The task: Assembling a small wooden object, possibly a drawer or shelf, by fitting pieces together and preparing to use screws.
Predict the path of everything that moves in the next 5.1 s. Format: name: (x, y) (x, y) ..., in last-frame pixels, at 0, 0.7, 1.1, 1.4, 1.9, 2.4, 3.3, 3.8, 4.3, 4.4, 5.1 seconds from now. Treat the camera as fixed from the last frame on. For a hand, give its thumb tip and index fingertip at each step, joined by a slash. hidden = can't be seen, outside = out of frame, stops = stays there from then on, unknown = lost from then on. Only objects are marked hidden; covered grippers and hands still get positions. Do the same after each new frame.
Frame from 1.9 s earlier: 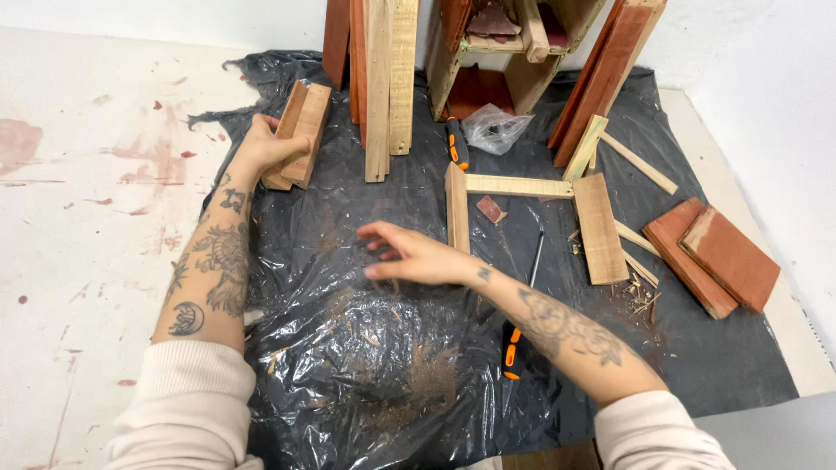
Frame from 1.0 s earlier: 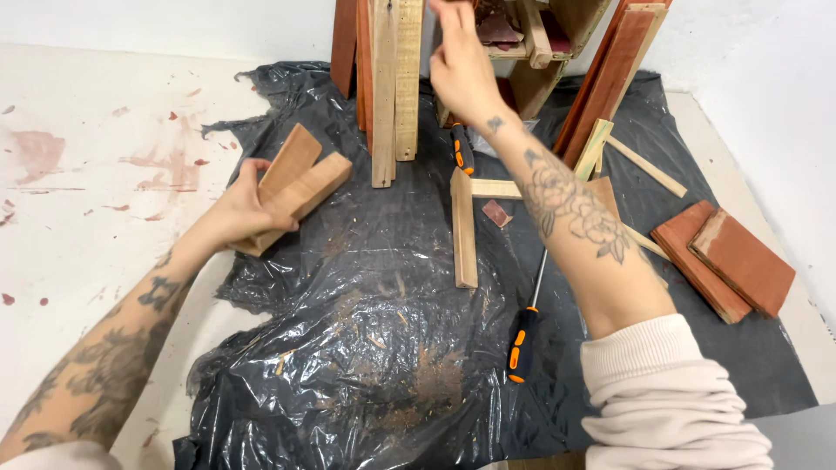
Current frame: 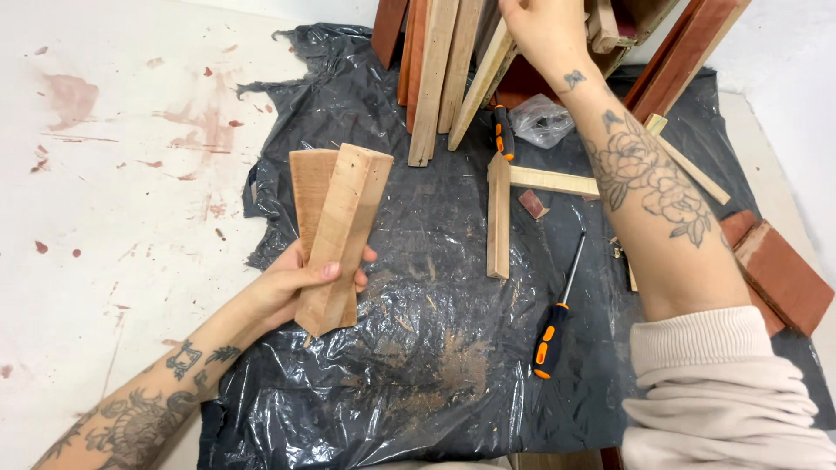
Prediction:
brown wooden corner piece: (344, 239) (371, 252) (389, 263) (423, 247) (480, 242) (472, 247) (424, 270) (403, 265) (391, 241) (409, 252) (414, 294)
brown wooden corner piece: (313, 215) (360, 237) (383, 246) (408, 232) (473, 246) (459, 250) (435, 236) (411, 232) (451, 323) stops
pale wooden slat with holes: (482, 81) (649, 161) (714, 245) (578, 236) (538, 244) (524, 239) (611, 259) (622, 248) (581, 264) (579, 262) (564, 283)
left hand: (342, 264)/(362, 240) (380, 262)/(392, 241) (401, 275)/(407, 242) (433, 282)/(433, 230) (478, 290)/(471, 226) (458, 288)/(461, 235) (436, 256)/(448, 231) (414, 242)/(419, 239) (409, 226)/(410, 190) (423, 232)/(425, 191) (459, 290)/(456, 209)
right hand: (537, 7)/(554, 12) (751, 114)/(745, 65) (768, 237)/(751, 167) (537, 246)/(549, 198) (488, 271)/(515, 202) (485, 268)/(489, 210) (583, 236)/(582, 200) (614, 257)/(627, 189) (513, 263)/(515, 196) (508, 264)/(507, 204) (502, 282)/(502, 216)

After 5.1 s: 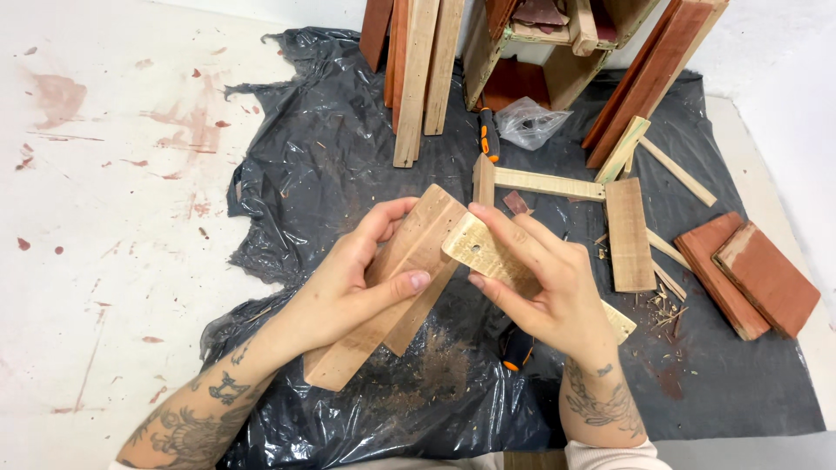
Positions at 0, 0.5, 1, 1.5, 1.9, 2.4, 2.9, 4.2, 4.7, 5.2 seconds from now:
pale wooden slat with holes: (538, 278) (538, 284) (541, 283) (514, 269) (503, 258) (501, 257) (502, 257) (501, 257) (609, 288) (606, 291)
left hand: (428, 282)/(429, 203) (423, 287)/(428, 207) (423, 288)/(431, 210) (428, 290)/(442, 223) (426, 283)/(438, 221) (426, 281)/(437, 221) (427, 280)/(438, 222) (425, 289)/(432, 218) (414, 279)/(420, 206) (412, 279)/(419, 204)
right hand: (475, 276)/(473, 210) (475, 282)/(476, 217) (479, 279)/(483, 212) (474, 281)/(476, 203) (467, 274)/(469, 198) (464, 272)/(467, 193) (464, 271)/(468, 195) (464, 270)/(469, 193) (646, 232)/(576, 214) (642, 228)/(567, 227)

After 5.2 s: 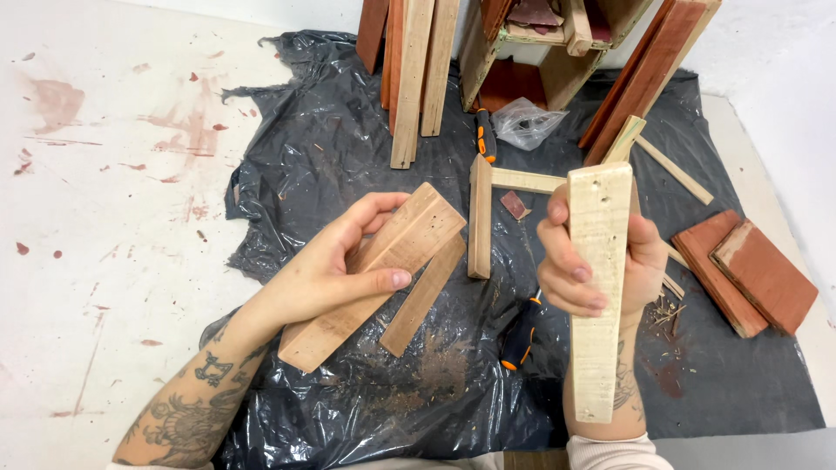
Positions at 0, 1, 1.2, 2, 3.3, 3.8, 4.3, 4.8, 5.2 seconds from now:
pale wooden slat with holes: (598, 287) (531, 284) (511, 283) (515, 287) (508, 299) (510, 299) (522, 293) (514, 295) (516, 298)
left hand: (407, 277)/(414, 203) (404, 270)/(410, 193) (406, 273)/(412, 196) (406, 272)/(415, 197) (417, 277)/(426, 199) (406, 247)/(426, 204) (404, 252)/(422, 207) (410, 259)/(430, 217) (414, 260)/(434, 220)
right hand: (632, 225)/(559, 224) (467, 266)/(491, 216) (453, 268)/(468, 208) (449, 269)/(464, 205) (441, 282)/(492, 203) (443, 281)/(472, 206) (454, 274)/(467, 208) (449, 279)/(459, 213) (450, 279)/(460, 214)

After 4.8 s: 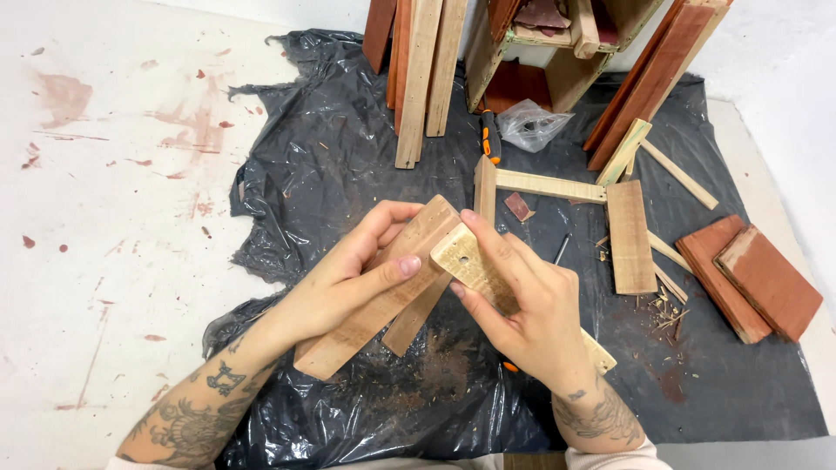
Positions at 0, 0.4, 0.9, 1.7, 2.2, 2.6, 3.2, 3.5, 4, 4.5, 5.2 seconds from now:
brown wooden corner piece: (380, 287) (382, 290) (382, 292) (391, 339) (421, 341) (420, 338) (450, 336) (454, 334) (459, 337) (428, 343) (412, 331)
pale wooden slat with holes: (520, 298) (522, 300) (520, 298) (490, 284) (554, 286) (552, 285) (552, 287) (540, 255) (531, 258) (549, 280) (551, 275)
left hand: (417, 260)/(436, 218) (420, 261)/(440, 221) (422, 268)/(438, 222) (434, 331)/(420, 265) (477, 299)/(466, 241) (497, 273)/(503, 187) (518, 312)/(519, 192) (517, 319)/(519, 196) (515, 283)/(524, 203) (488, 232)/(508, 214) (484, 262)/(485, 215)
right hand: (455, 280)/(466, 215) (456, 281)/(467, 216) (456, 284)/(468, 217) (468, 289)/(480, 246) (586, 290)/(563, 199) (572, 269)/(537, 193) (562, 272)/(545, 204) (541, 281)/(549, 202) (530, 285)/(551, 214) (504, 281)/(522, 219) (489, 271)/(488, 216)

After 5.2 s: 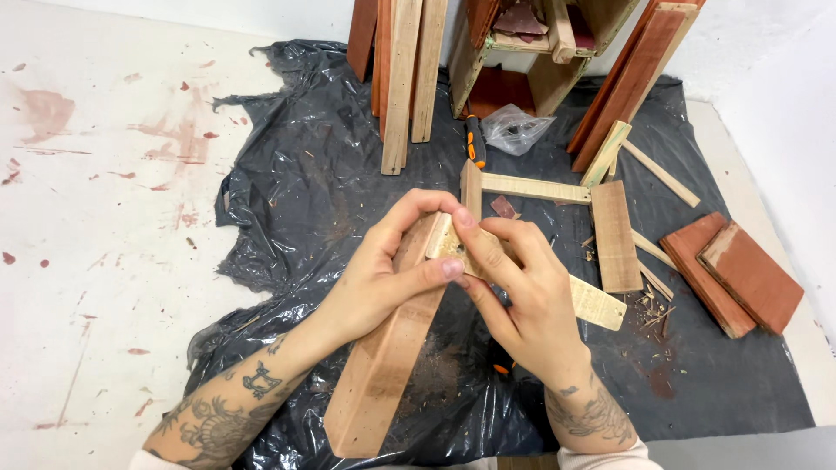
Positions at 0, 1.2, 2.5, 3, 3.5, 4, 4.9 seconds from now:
brown wooden corner piece: (389, 333) (367, 235) (376, 191) (368, 170) stops
pale wooden slat with holes: (525, 273) (520, 232) (464, 275) (470, 294) (463, 297) (464, 295) (462, 306)
left hand: (458, 262)/(459, 216) (360, 181)/(385, 174) (358, 178)/(391, 139) (345, 168)/(377, 134) stops
right hand: (465, 272)/(462, 217) (472, 233)/(494, 173) (426, 293)/(411, 244) (429, 310)/(414, 255) (425, 315)/(403, 262) (427, 312)/(405, 258) (425, 329)/(398, 268)

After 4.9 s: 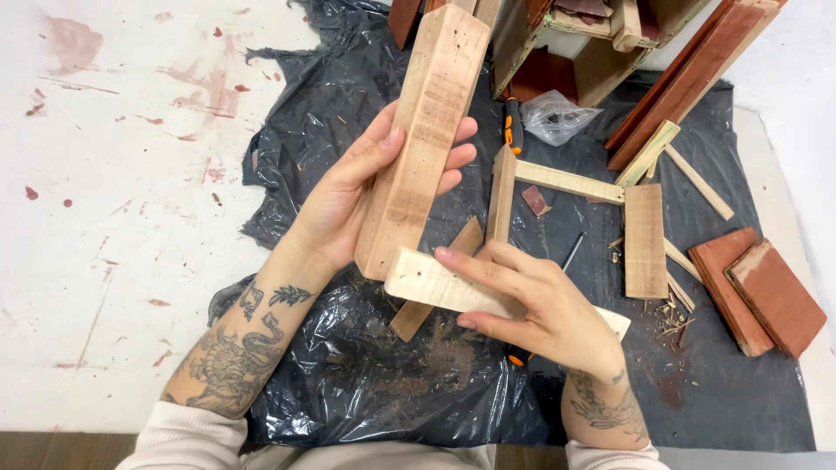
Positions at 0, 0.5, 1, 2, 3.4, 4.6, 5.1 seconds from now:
brown wooden corner piece: (422, 144) (426, 150) (424, 146) (444, 173) (430, 158) (381, 185) (386, 177)
pale wooden slat with holes: (506, 296) (507, 295) (508, 295) (507, 289) (488, 298) (448, 254) (479, 263)
left hand: (401, 133)/(436, 103) (406, 138)/(442, 106) (406, 136)/(439, 107) (432, 160)/(468, 126) (412, 146)/(450, 108) (368, 150)/(402, 149) (420, 181)/(406, 158)
right hand: (462, 315)/(442, 250) (463, 313)/(441, 252) (464, 309)/(441, 253) (463, 304)/(449, 239) (445, 315)/(430, 253) (463, 271)/(435, 218) (463, 276)/(434, 216)

